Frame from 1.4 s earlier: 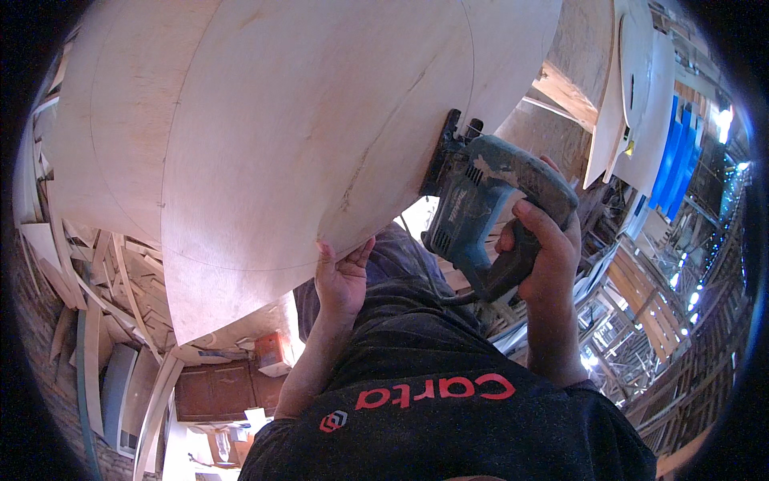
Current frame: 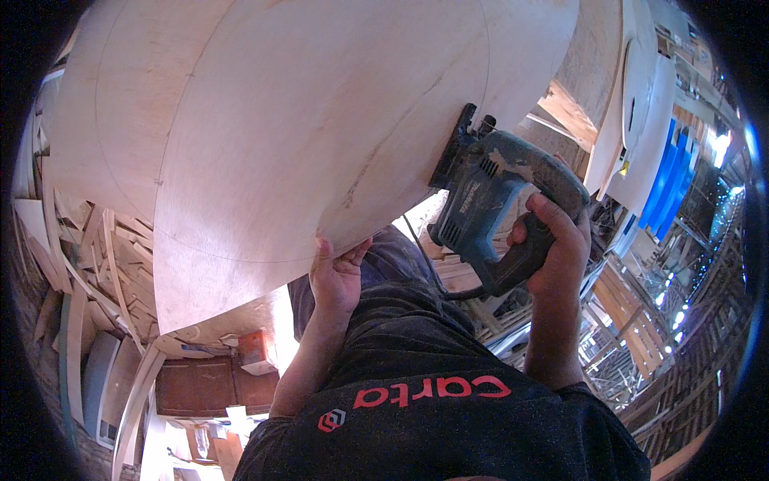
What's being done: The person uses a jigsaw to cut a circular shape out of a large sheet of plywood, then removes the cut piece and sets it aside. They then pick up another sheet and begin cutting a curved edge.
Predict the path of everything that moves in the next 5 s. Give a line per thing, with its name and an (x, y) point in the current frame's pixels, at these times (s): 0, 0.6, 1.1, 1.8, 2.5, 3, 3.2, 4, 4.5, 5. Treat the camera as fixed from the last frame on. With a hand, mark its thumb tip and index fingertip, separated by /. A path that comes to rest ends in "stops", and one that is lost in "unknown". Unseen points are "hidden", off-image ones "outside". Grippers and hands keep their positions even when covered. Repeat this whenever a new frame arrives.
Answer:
teal and black jigsaw: (507, 207) (511, 199) (515, 192) (516, 183) (511, 175) (507, 182) (505, 183) (501, 181) (472, 200) (418, 188)
large curved plywood sheet with pencilled circle: (288, 120) (285, 118) (286, 118) (323, 75) (312, 51) (307, 48) (309, 55) (307, 42) (304, 29) (306, 7)
left hand: (316, 239)/(336, 219) (317, 237)/(336, 219) (316, 239)/(336, 219) (313, 229)/(326, 208) (333, 195)/(337, 171) (338, 201)/(333, 178) (337, 222)/(329, 195) (167, 297)/(173, 263) (108, 257)/(117, 227) (46, 159)/(62, 134)
right hand: (541, 198)/(549, 167) (547, 188)/(549, 180) (552, 182)/(550, 173) (540, 166)/(551, 135) (542, 146)/(539, 115) (540, 150)/(538, 118) (540, 151)/(538, 123) (540, 153)/(535, 140) (520, 172)/(516, 158) (474, 158)/(479, 139)

